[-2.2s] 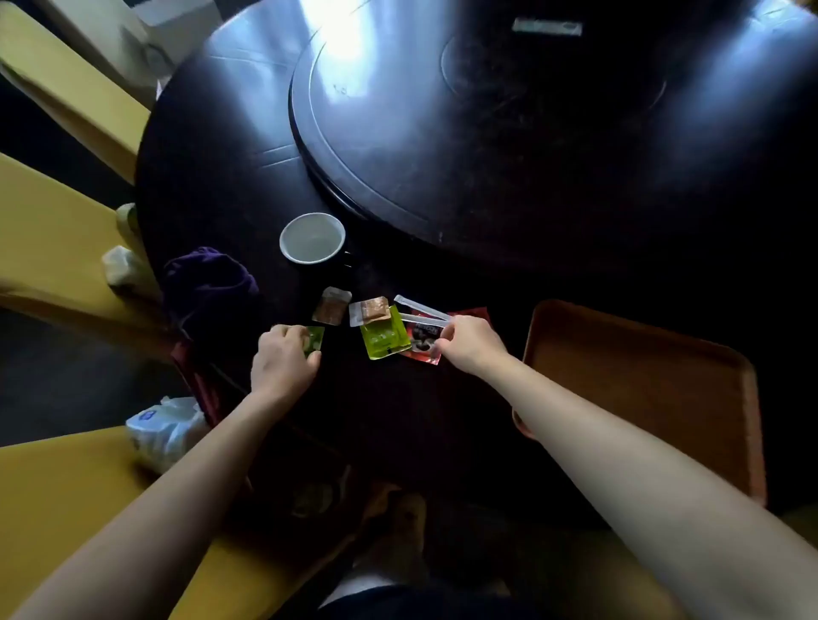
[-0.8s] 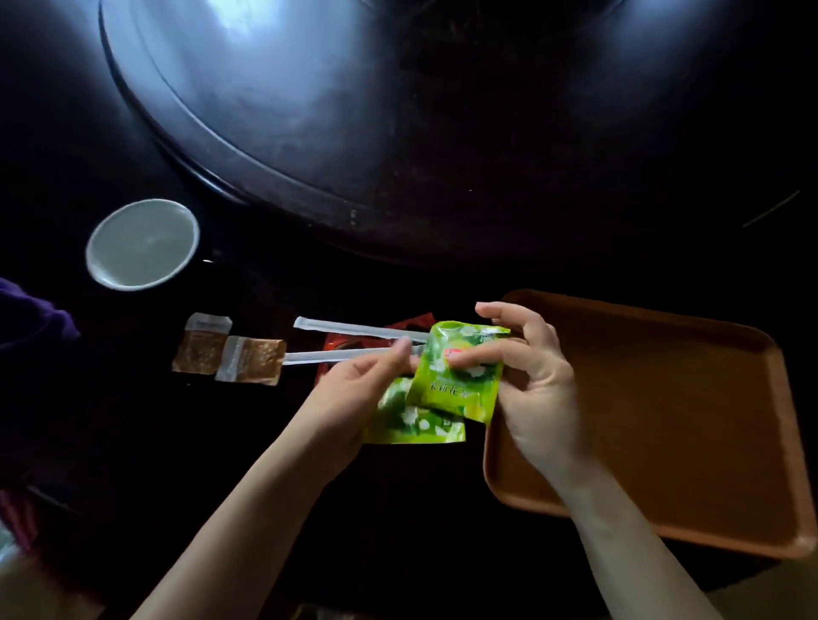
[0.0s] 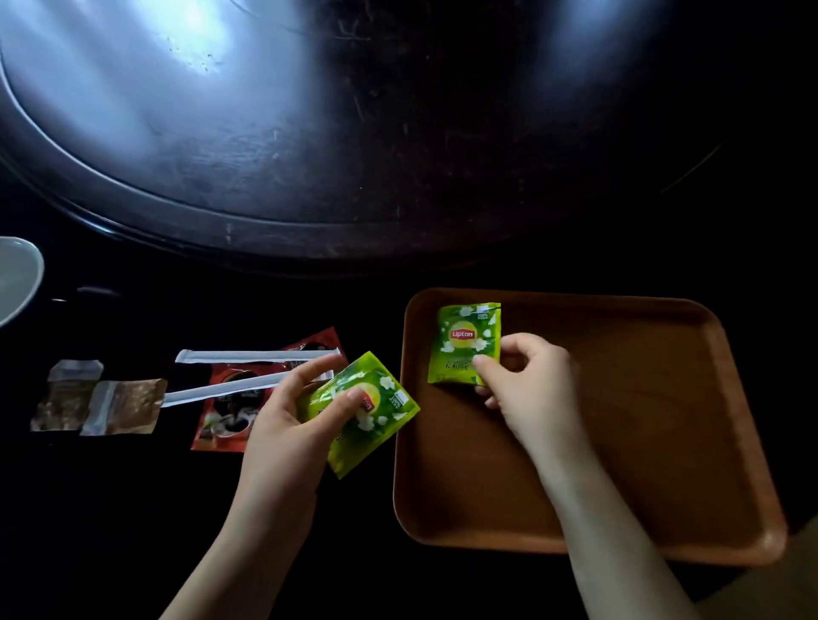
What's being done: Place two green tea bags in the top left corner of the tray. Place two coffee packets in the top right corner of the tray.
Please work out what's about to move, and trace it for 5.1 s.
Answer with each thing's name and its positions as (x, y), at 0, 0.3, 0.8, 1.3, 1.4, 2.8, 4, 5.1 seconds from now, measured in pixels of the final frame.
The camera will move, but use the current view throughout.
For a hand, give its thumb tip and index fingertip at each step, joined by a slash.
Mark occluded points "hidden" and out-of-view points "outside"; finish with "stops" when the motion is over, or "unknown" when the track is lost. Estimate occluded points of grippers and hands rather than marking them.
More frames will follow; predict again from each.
green Lipton tea bag: (465, 343) (446, 341) (448, 329) (448, 329) (448, 329) (457, 326) (455, 333) (455, 333)
green Lipton tea bag: (362, 412) (361, 411) (382, 387) (498, 363) (518, 361) (515, 338) (523, 335) (523, 335)
red Nescafe coffee packet: (314, 352) (314, 352) (314, 352) (314, 352) (314, 352) (314, 352) (311, 370) (591, 350)
red Nescafe coffee packet: (233, 409) (233, 409) (233, 409) (233, 409) (233, 409) (233, 409) (239, 399) (245, 438)
left hand: (366, 391)/(353, 353) (359, 396)/(353, 360) (371, 381)/(366, 347) (479, 374)/(468, 349) (486, 373)/(482, 347) (472, 357)/(459, 338) (250, 413)/(193, 386) (233, 459)/(223, 310)
right hand: (477, 356)/(479, 350) (466, 347)/(490, 327) (446, 340)/(453, 328) (517, 369)/(512, 356) (535, 371)/(538, 360) (503, 351)/(525, 316) (322, 382)/(338, 310) (601, 347)/(611, 329)

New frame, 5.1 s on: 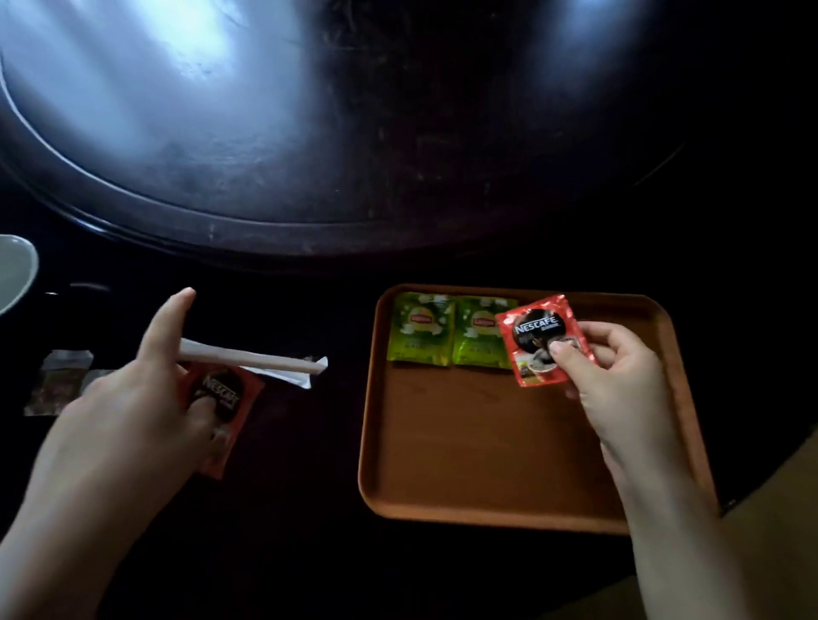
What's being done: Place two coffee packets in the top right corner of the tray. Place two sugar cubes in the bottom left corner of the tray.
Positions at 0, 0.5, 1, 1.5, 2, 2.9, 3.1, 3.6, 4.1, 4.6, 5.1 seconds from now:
red Nescafe coffee packet: (544, 340) (564, 346) (560, 341) (556, 340) (570, 331) (558, 327) (564, 328) (569, 336) stops
red Nescafe coffee packet: (220, 412) (307, 389) (381, 371) (498, 369) (613, 374) (630, 339) (631, 337) (636, 342) stops
brown sugar packet: (97, 380) (97, 380) (97, 380) (97, 380) (97, 380) (97, 380) (97, 380) (97, 380) (97, 380) (116, 388) (117, 388)
brown sugar packet: (59, 382) (59, 382) (59, 382) (59, 382) (59, 382) (59, 382) (59, 382) (59, 382) (59, 382) (81, 371) (95, 395)
right hand: (553, 337)/(563, 321) (581, 349)/(613, 339) (551, 349)/(573, 323) (546, 348)/(571, 325) (642, 378)/(650, 377) (617, 357)/(639, 333) (627, 347)/(635, 329) (569, 354)/(572, 333) (299, 375)/(305, 354) (121, 411)/(143, 370) (116, 387)/(126, 376)

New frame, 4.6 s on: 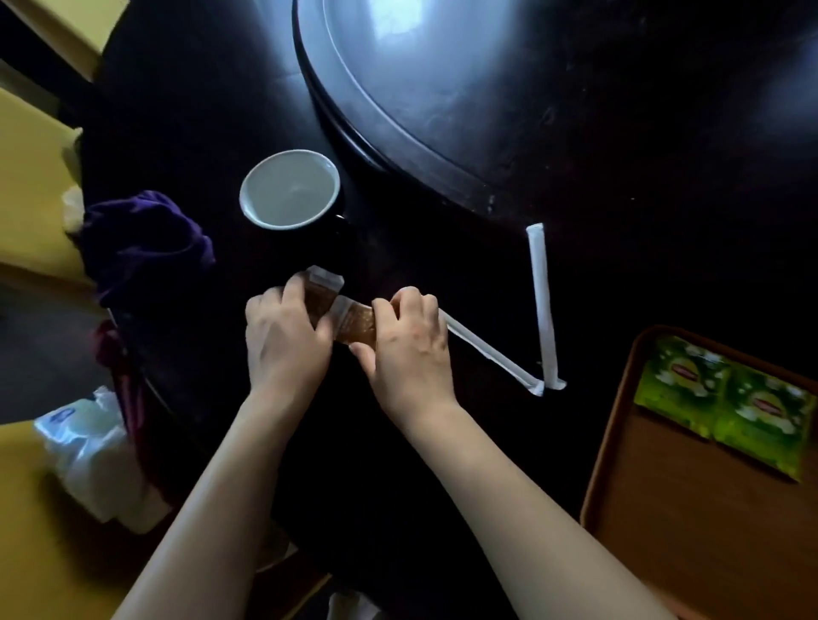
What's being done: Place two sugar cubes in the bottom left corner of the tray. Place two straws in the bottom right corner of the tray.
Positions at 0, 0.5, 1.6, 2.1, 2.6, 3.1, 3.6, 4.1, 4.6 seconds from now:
brown sugar packet: (354, 322) (375, 329) (659, 507) (658, 490) (663, 525) (647, 478) (658, 483) stops
brown sugar packet: (320, 293) (330, 321) (601, 417) (607, 409) (709, 486) (735, 524) (713, 509) stops
left hand: (331, 310)/(299, 278) (344, 325)/(343, 307) (582, 401)/(608, 393) (597, 398)/(613, 384) (697, 478)/(708, 457) (629, 513)/(637, 478) (665, 509)/(647, 476) (670, 510)/(654, 479) (574, 410)/(576, 383)
right hand: (354, 345)/(378, 315) (371, 326)/(383, 320) (651, 494)/(667, 492) (650, 477)/(670, 483) (738, 487)/(740, 473) (756, 522)/(792, 505) (685, 511)/(716, 480) (690, 519)/(719, 483) (717, 477)/(729, 450)

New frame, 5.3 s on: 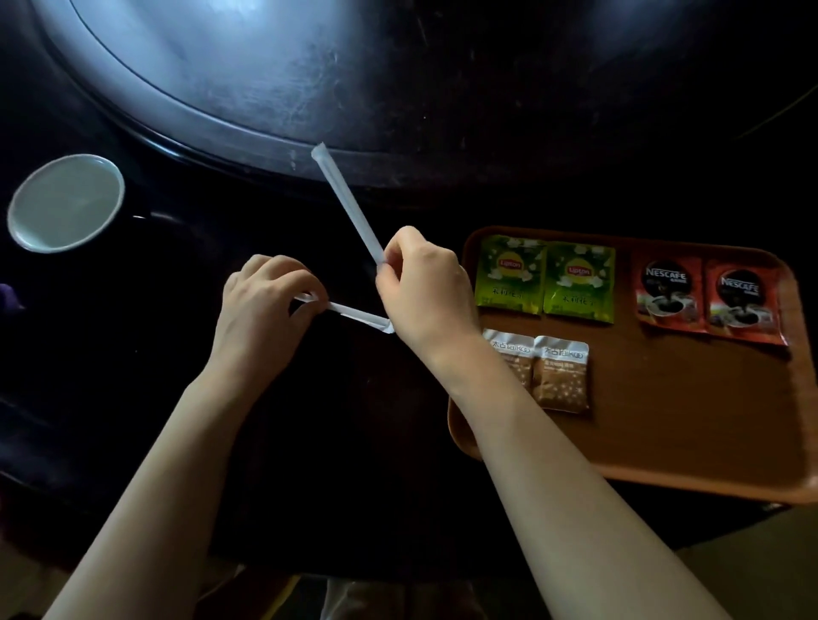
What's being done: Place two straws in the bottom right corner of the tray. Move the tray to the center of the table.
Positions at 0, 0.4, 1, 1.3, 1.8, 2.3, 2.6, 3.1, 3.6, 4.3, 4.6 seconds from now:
white paper-wrapped straw: (357, 217) (571, 282) (695, 375) (692, 367) (691, 366) (678, 367) (717, 369) stops
white paper-wrapped straw: (330, 307) (330, 304) (456, 293) (521, 319) (593, 332) (596, 351) (611, 359) (684, 406) (692, 410) (515, 223) (515, 223)
left hand: (320, 308)/(318, 301) (317, 299)/(316, 293) (459, 286)/(466, 272) (527, 311)/(538, 298) (602, 327)/(626, 331) (607, 346)/(620, 338) (628, 356)/(650, 350) (624, 400)/(632, 394) (636, 413)/(639, 410) (562, 362)/(567, 339) (454, 349)/(434, 328)
right hand: (387, 252)/(387, 254) (616, 301)/(601, 294) (741, 378)/(725, 373) (732, 372)/(724, 369) (712, 377)/(711, 354) (698, 373)/(689, 363) (722, 357)/(716, 339) (801, 403)/(793, 397) (767, 410)/(766, 395) outside (817, 389)/(814, 375)

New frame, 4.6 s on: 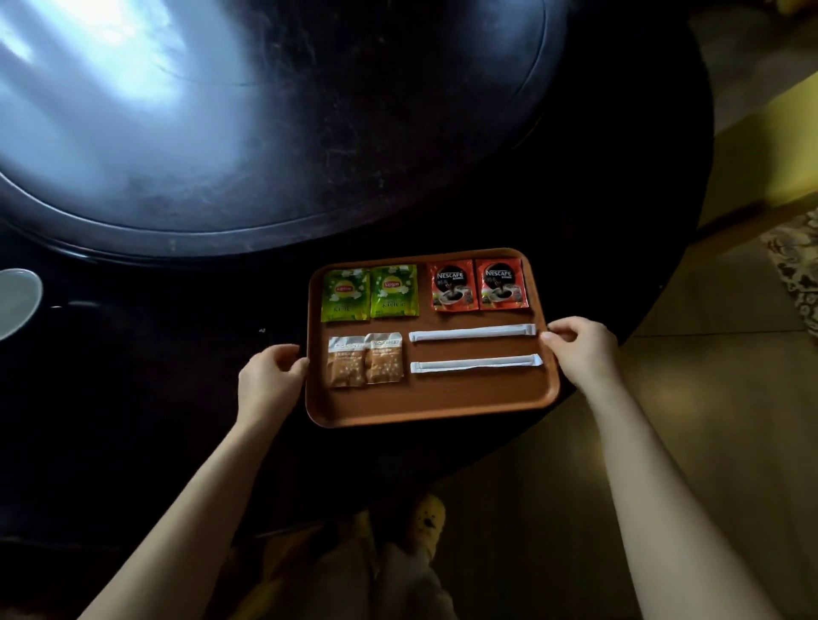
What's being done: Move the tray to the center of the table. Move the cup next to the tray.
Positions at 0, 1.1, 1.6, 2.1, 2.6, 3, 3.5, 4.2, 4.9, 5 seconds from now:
brown rectangular tray: (429, 336) (422, 331) (350, 257) (279, 174) (293, 156) (305, 153) (311, 151) (297, 139) (307, 141) (307, 141)
left hand: (304, 355)/(294, 345) (289, 358)/(295, 348) (217, 296)/(218, 285) (150, 203)/(153, 191) (173, 167)/(182, 156) (185, 156)/(191, 149) (191, 153)/(195, 147) (170, 199)/(181, 190) (99, 404)/(97, 386) (71, 397)/(53, 373)
right hand: (547, 330)/(552, 322) (562, 338)/(561, 323) (483, 248)/(485, 234) (387, 164)/(392, 155) (386, 148)/(392, 143) (394, 139)/(396, 138) (397, 134)/(398, 136) (383, 165)/(393, 156) (188, 365)/(189, 325) (161, 366)/(164, 326)

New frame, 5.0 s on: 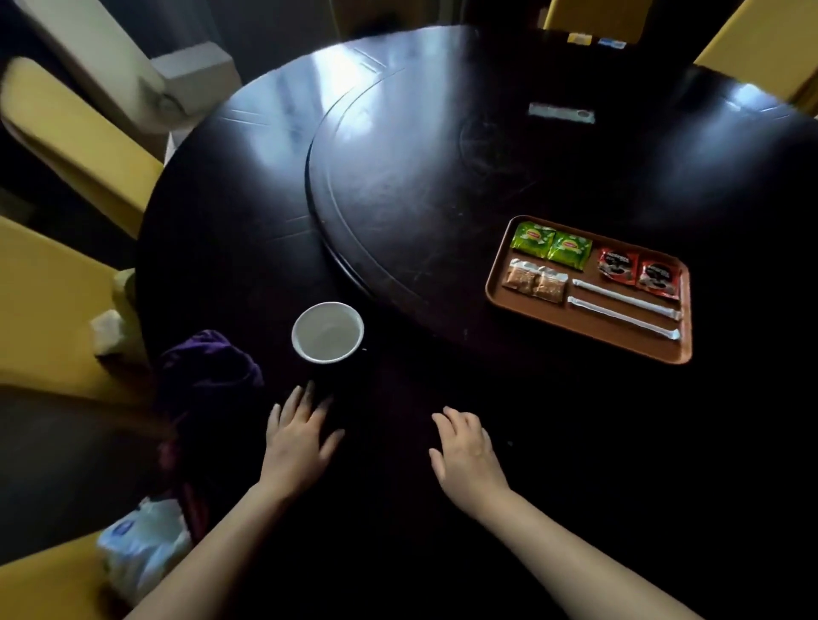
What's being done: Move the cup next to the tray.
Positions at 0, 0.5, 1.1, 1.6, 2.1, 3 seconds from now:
black cup with white interior: (327, 336) (327, 336) (335, 337) (379, 285) (433, 239) (439, 231)
left hand: (341, 429)/(327, 397) (315, 406)/(298, 374) (323, 404)/(296, 367) (377, 327)/(355, 274) (407, 281)/(391, 247) (405, 283)/(390, 248)
right hand: (431, 444)/(437, 406) (357, 360)/(366, 353) (367, 352)/(372, 351) (411, 300)/(411, 291) (465, 256)/(463, 253) (479, 244)/(474, 231)

